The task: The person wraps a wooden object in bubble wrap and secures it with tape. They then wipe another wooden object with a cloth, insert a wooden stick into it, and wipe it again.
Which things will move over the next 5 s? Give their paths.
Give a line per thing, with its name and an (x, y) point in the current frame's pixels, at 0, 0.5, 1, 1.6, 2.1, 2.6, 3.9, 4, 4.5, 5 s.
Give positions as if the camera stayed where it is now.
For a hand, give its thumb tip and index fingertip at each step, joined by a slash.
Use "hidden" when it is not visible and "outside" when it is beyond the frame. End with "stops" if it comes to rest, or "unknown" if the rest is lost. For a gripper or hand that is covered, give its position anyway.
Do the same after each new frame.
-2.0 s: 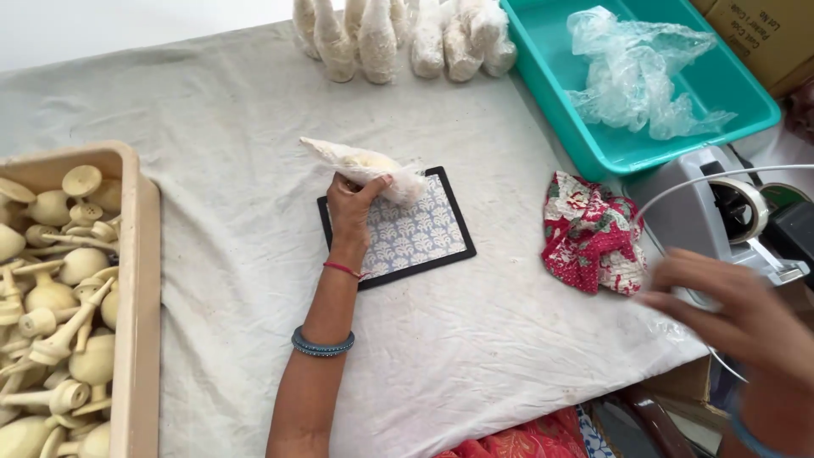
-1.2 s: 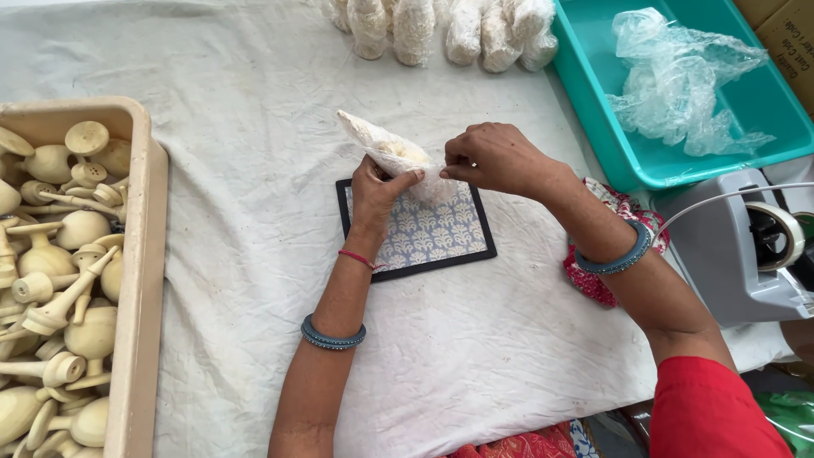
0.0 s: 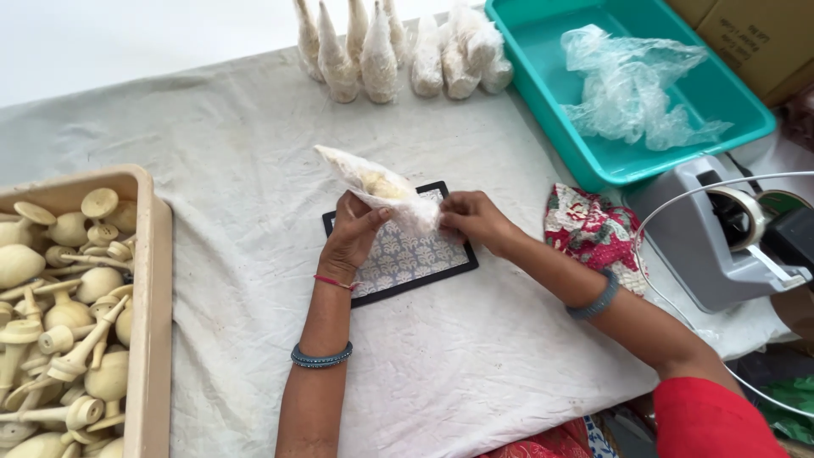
bubble-wrapped wooden cone: (379, 186) (373, 170) (376, 177) (369, 179) (375, 179) (373, 179) (380, 177) (381, 177) (386, 174) (395, 171)
left hand: (390, 213)/(385, 181) (399, 191)/(381, 172) (398, 192)/(380, 172) (391, 192)/(373, 172) (395, 192)/(373, 173) (396, 185)/(375, 171) (406, 197)/(387, 174) (405, 199)/(388, 173) (402, 193)/(390, 169) (365, 170)/(389, 164)
right hand: (438, 217)/(437, 216) (795, 297)/(792, 291) (795, 254)/(788, 263) outside (811, 288)/(805, 299) unknown

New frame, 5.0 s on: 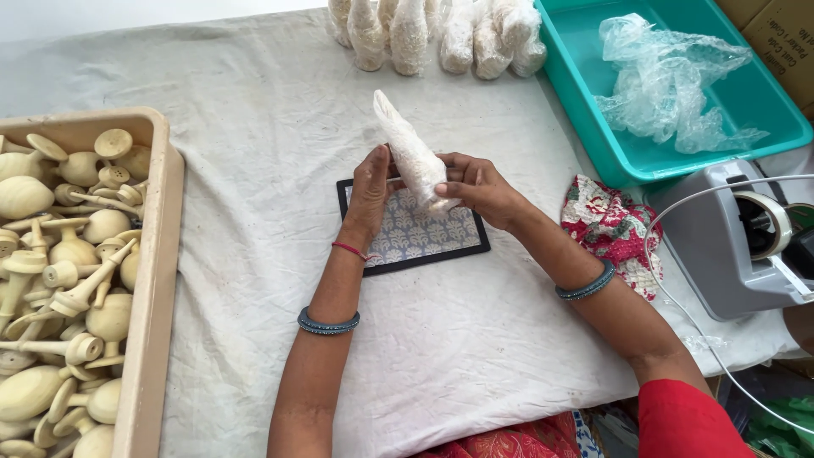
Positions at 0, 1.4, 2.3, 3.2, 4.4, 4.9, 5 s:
bubble-wrapped wooden cone: (415, 155) (431, 164) (407, 115) (317, 4) (325, 12) (332, 22) (332, 22)
left hand: (385, 150)/(409, 147) (390, 155)/(400, 148) (402, 174)/(392, 127) (346, 30)/(311, 17) (348, 50)/(315, 40) (355, 61)/(311, 43) (350, 65)/(307, 38)
right hand: (436, 190)/(430, 159) (428, 179)/(428, 149) (406, 160)/(414, 116) (424, 140)/(427, 114) (418, 145)/(417, 124) stops

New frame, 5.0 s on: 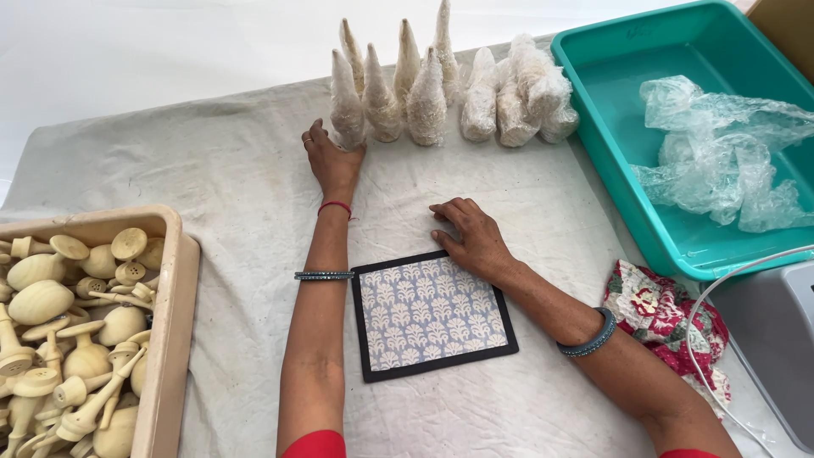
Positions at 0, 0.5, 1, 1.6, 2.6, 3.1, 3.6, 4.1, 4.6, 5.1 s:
red floral cloth: (668, 324) (668, 324) (668, 324) (668, 324) (668, 324) (668, 324) (668, 324) (668, 324) (658, 370) (398, 316)
hollow wooden goblet: hidden hidden hidden hidden outside outside outside (349, 314) (413, 282) hidden
left hand: (363, 142)/(319, 119) (354, 129)/(332, 117) (354, 148)/(310, 120) (368, 310)/(370, 326) outside outside outside (377, 318)/(368, 303) (420, 293)/(419, 285) (441, 282)/(431, 254)
right hand: (434, 235)/(433, 211) (433, 235)/(432, 211) (433, 238)/(432, 215) (423, 247)/(418, 225) (444, 352)/(432, 330) (440, 355)/(428, 334) (445, 356)/(437, 338) (453, 375)/(439, 352) (655, 396)/(642, 343) (399, 313)/(383, 296)

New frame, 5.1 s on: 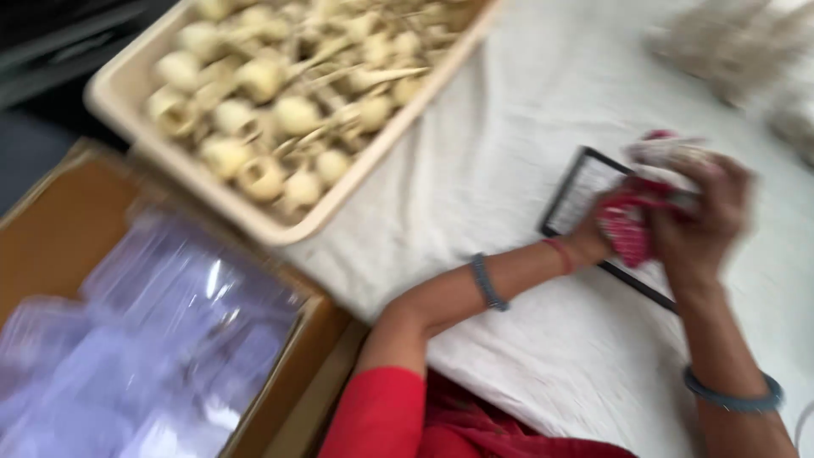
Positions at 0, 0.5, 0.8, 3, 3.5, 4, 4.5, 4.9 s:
red floral cloth: (651, 197) (636, 203) (641, 238) (660, 249) (654, 247) (773, 239) (623, 237) (596, 266)
hollow wooden goblet: hidden hidden hidden hidden hidden (650, 222) (614, 192) (588, 171)
left hand: (658, 217)/(664, 192) (645, 219)/(641, 218) (638, 229)/(639, 191) outside (654, 195)/(662, 202) (647, 264)/(672, 193) (610, 210)/(621, 189) (612, 181)/(598, 173)
right hand: (661, 193)/(676, 166) (643, 205)/(659, 178) (662, 230)/(679, 222) (657, 232)/(698, 216) (670, 229)/(682, 233) outside (634, 199)/(646, 189) (613, 247)/(608, 220)

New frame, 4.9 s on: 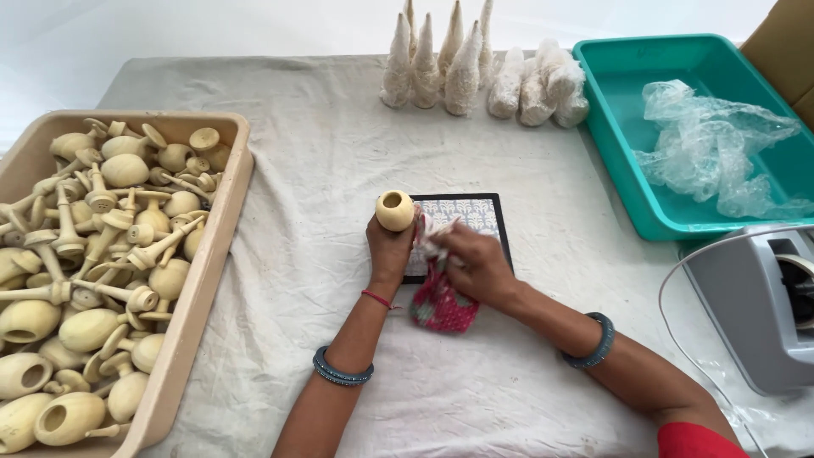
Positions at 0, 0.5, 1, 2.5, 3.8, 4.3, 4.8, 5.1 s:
red floral cloth: (443, 282) (455, 249) (447, 231) (451, 244) (454, 242) (470, 232) (457, 240) (465, 236)
hollow wooden goblet: (396, 212) (434, 243) (427, 210) (422, 216) (427, 217) (443, 232) (443, 237) (445, 228)
left hand: (420, 211)/(408, 210) (451, 256)/(447, 245) (408, 210)/(420, 189) (442, 220)/(423, 194) (447, 234)/(426, 186) (466, 249)/(450, 203) (449, 254)/(444, 215) (463, 244)/(422, 190)
right hand: (447, 260)/(431, 242) (453, 213)/(445, 211) (432, 242)/(443, 188) (452, 237)/(449, 208) (454, 223)/(444, 211) (472, 210)/(468, 201) (454, 225)/(446, 209) (466, 211)/(455, 205)

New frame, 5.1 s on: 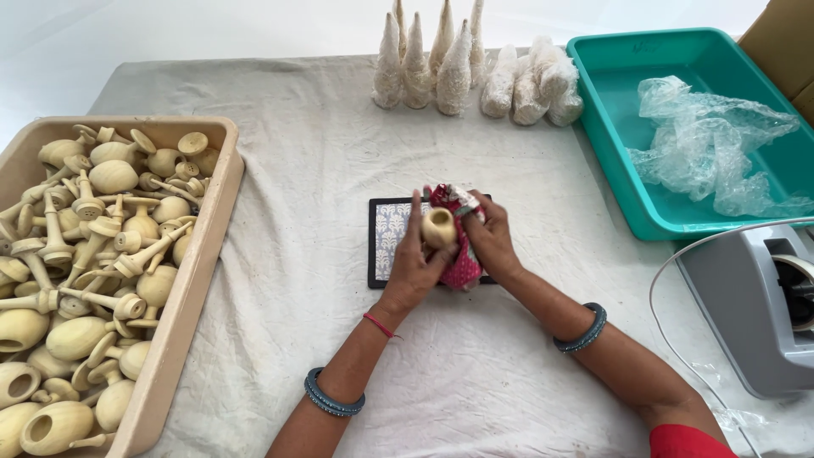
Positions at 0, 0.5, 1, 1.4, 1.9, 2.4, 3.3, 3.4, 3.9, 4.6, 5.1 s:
red floral cloth: (459, 237) (449, 260) (446, 249) (439, 282) (448, 277) (448, 272) (457, 249) (450, 255) (446, 267) (450, 269) (448, 275)
hollow wooden goblet: (439, 229) (427, 250) (396, 219) (422, 222) (421, 223) (420, 221) (438, 233) (432, 228) (427, 223) (419, 216) (439, 221)
left hand: (457, 245)/(415, 190) (414, 234)/(445, 228) (384, 211)/(407, 199) (430, 229)/(423, 196) (434, 244)/(424, 192) (433, 237)/(412, 186) (449, 254)/(425, 190) (450, 247)/(411, 186) (422, 243)/(428, 198) (433, 236)/(415, 189) (451, 245)/(431, 197)
right hand: (460, 211)/(449, 205) (448, 229)/(433, 209) (460, 213)/(456, 204) (439, 255)/(432, 230) (447, 250)/(436, 229) (448, 244)/(442, 218) (460, 211)/(448, 199) (454, 216)/(442, 203) (438, 233)/(440, 207) (443, 226)/(435, 206) (444, 227)/(445, 210)

